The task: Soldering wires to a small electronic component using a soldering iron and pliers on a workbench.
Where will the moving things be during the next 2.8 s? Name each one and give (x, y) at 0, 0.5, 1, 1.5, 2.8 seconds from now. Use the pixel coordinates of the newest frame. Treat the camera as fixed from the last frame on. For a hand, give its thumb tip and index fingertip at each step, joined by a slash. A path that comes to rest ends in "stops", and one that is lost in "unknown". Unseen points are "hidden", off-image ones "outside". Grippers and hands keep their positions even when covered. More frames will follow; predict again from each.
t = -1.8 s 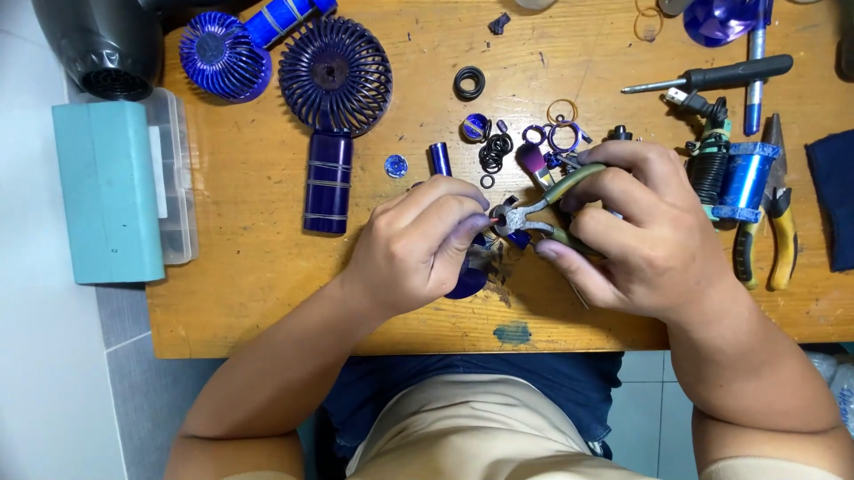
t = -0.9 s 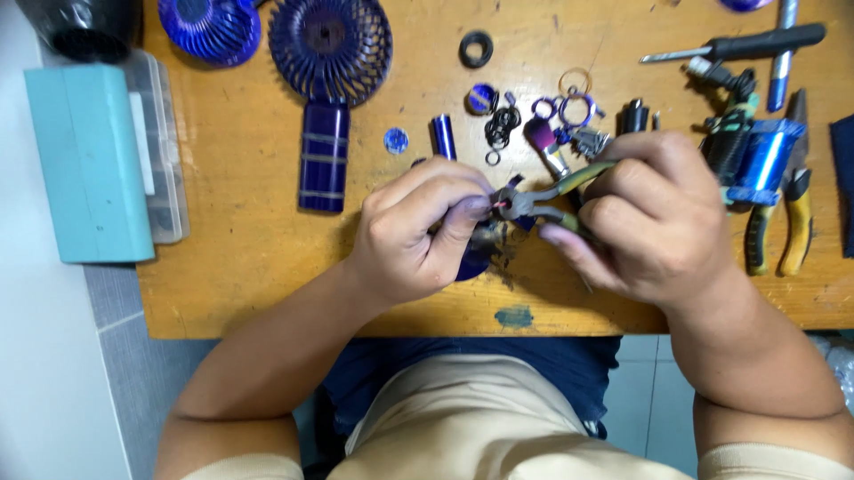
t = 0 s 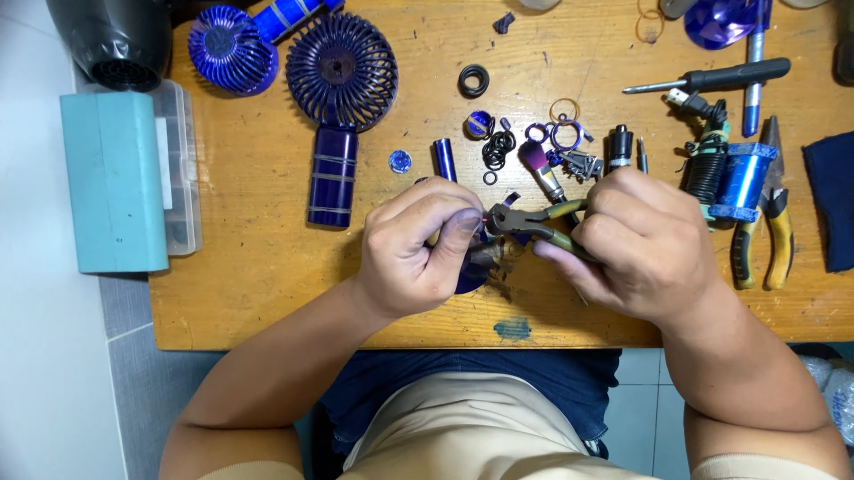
green-handled end-cutting pliers: (536, 223) (542, 226) (547, 227) (549, 228) (673, 181)
short red wire: (484, 220) (487, 222) (487, 223) (489, 225) (406, 187)
left hand: (472, 211)/(478, 221) (473, 214)/(478, 228) (471, 214)/(477, 230) (471, 212)/(478, 231) (373, 176)/(392, 203)
right hand: (533, 246)/(596, 250) (546, 252)/(609, 245) (555, 254)/(617, 246) (557, 258)/(614, 245) (679, 205)/(741, 242)

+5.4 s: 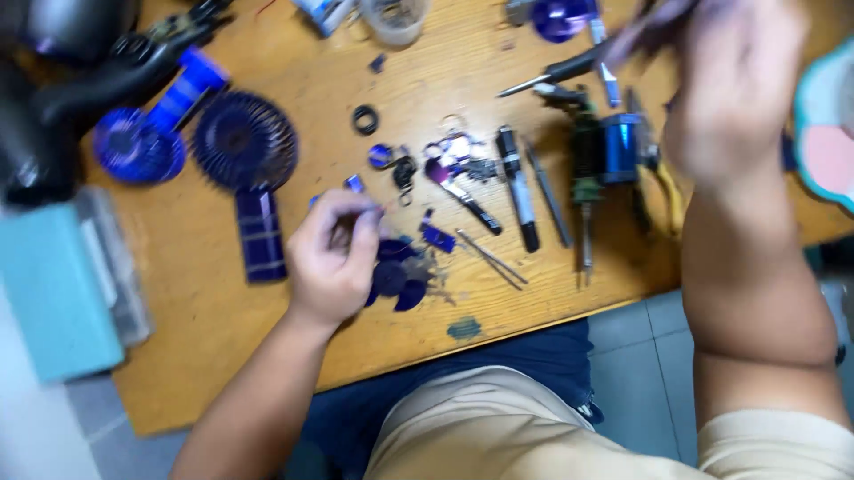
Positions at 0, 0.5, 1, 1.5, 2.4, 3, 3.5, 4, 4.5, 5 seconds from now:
green-handled end-cutting pliers: hidden (428, 211) (445, 199) (451, 206) (461, 219) (461, 228) (469, 231) stops
short red wire: (379, 208) (379, 207) (385, 216) (390, 222) (399, 237) (397, 247) (390, 252) stops
left hand: (371, 212)/(376, 215) (365, 219)/(361, 214) (378, 223)/(371, 223) (383, 227)/(378, 225) (392, 235)/(391, 236) (395, 243)/(392, 245) (387, 250)/(388, 251) stops

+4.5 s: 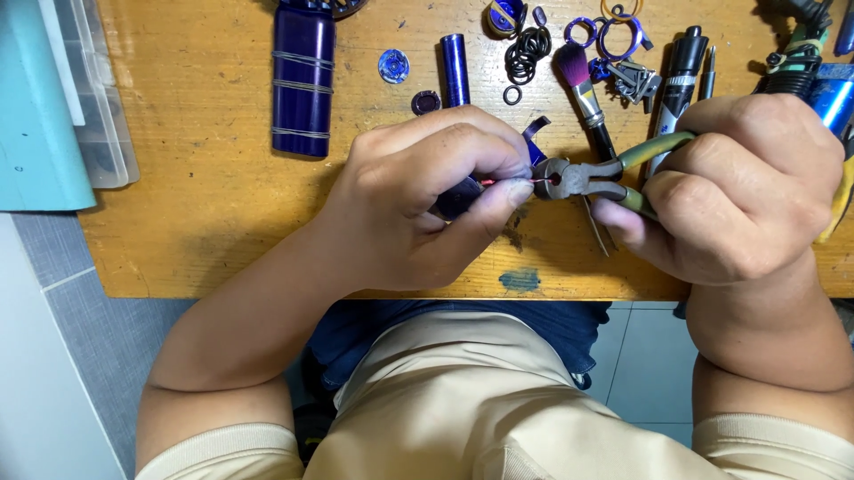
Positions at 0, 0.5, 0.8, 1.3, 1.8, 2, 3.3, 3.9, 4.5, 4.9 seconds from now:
green-handled end-cutting pliers: (600, 179) (603, 175) (602, 174) (600, 176) (599, 177) (598, 177) (578, 189) (576, 194) (579, 202) (581, 203)
short red wire: (523, 181) (523, 180) (524, 178) (523, 178) (522, 180) (522, 180) (516, 202) (516, 210) (516, 222) (519, 224)
left hand: (521, 182)/(515, 176) (519, 178)/(515, 172) (516, 180)/(514, 172) (516, 182)/(515, 177) (515, 182)/(514, 180) (514, 182)/(513, 184) (509, 194)/(489, 210) (508, 200)/(487, 211) (507, 209)/(487, 219) (509, 214)/(490, 219)
right hand: (601, 210)/(669, 198) (596, 207)/(667, 200) (598, 203)/(665, 195) (597, 205)/(670, 201) (599, 208)/(669, 198) (600, 207)/(668, 198) (592, 220)/(630, 194) (597, 224)/(627, 196) (600, 234)/(621, 205) (599, 231)/(620, 202)

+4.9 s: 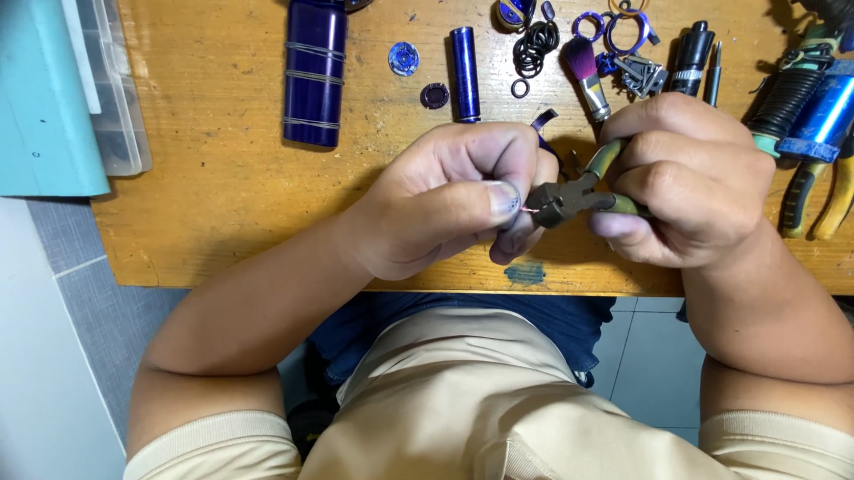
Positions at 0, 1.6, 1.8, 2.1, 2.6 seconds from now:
green-handled end-cutting pliers: (587, 193) outside outside outside outside
short red wire: (527, 209) (536, 140) (547, 150) (552, 173) (577, 192)
left hand: (517, 198)/(498, 205) (524, 137)/(525, 148) (537, 150)/(526, 160) (544, 172)/(528, 177) (562, 191)/(548, 196)
right hand: (604, 220)/(625, 194) outside (815, 74)/outside (557, 175)/(571, 168) (582, 201)/(605, 172)

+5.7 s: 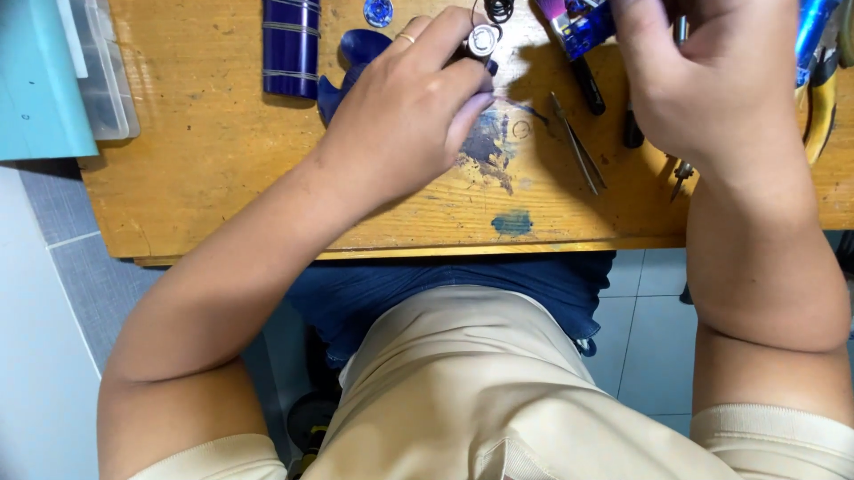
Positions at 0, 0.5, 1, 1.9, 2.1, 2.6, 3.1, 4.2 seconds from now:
short red wire: hidden hidden hidden hidden hidden (495, 75) (468, 5) (487, 16)
green and black soldering iron: (707, 80) (707, 80) (707, 80) (707, 80) (707, 80) (744, 60) (743, 18) outside
blue cylindrical battery: (480, 47) (483, 48) (491, 63) (491, 75) stops
small blue circuit module with wires: (584, 29) (543, 29) (501, 29) stops
left hand: (488, 101)/(469, 96) (498, 113)/(488, 110) (488, 115)/(470, 107) (485, 124)/(472, 112) (469, 139)/(464, 126) (484, 74)/(463, 82) (463, 17)/(445, 25) (461, 25)/(463, 21)
right hand: outside/(653, 29) (529, 96)/(529, 60) (555, 73)/(554, 49) (691, 52)/(701, 43) (697, 107)/(694, 88) (697, 102)/(779, 40) (714, 37)/outside outside

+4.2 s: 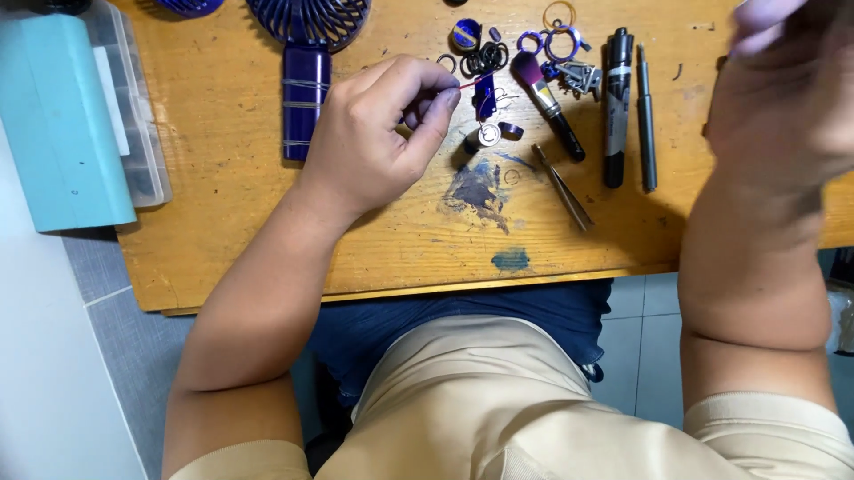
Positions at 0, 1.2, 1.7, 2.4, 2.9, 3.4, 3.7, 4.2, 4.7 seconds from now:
short red wire: (468, 85) (476, 142) (470, 143) stops
green and black soldering iron: (801, 33) (696, 168) (653, 201) (643, 198) (637, 200) (643, 211) (652, 214) (646, 211) (629, 204)
left hand: (447, 94)/(448, 90) (465, 140)/(451, 140) (455, 138)/(441, 141) stops
right hand: (834, 21)/(746, 33) (666, 204)/(666, 156) (621, 221)/(597, 206) (598, 218)/(573, 196) (587, 212)/(565, 190) (587, 215)/(564, 196) (588, 218)/(567, 196) (593, 220)/(571, 195) (587, 218)/(565, 191)

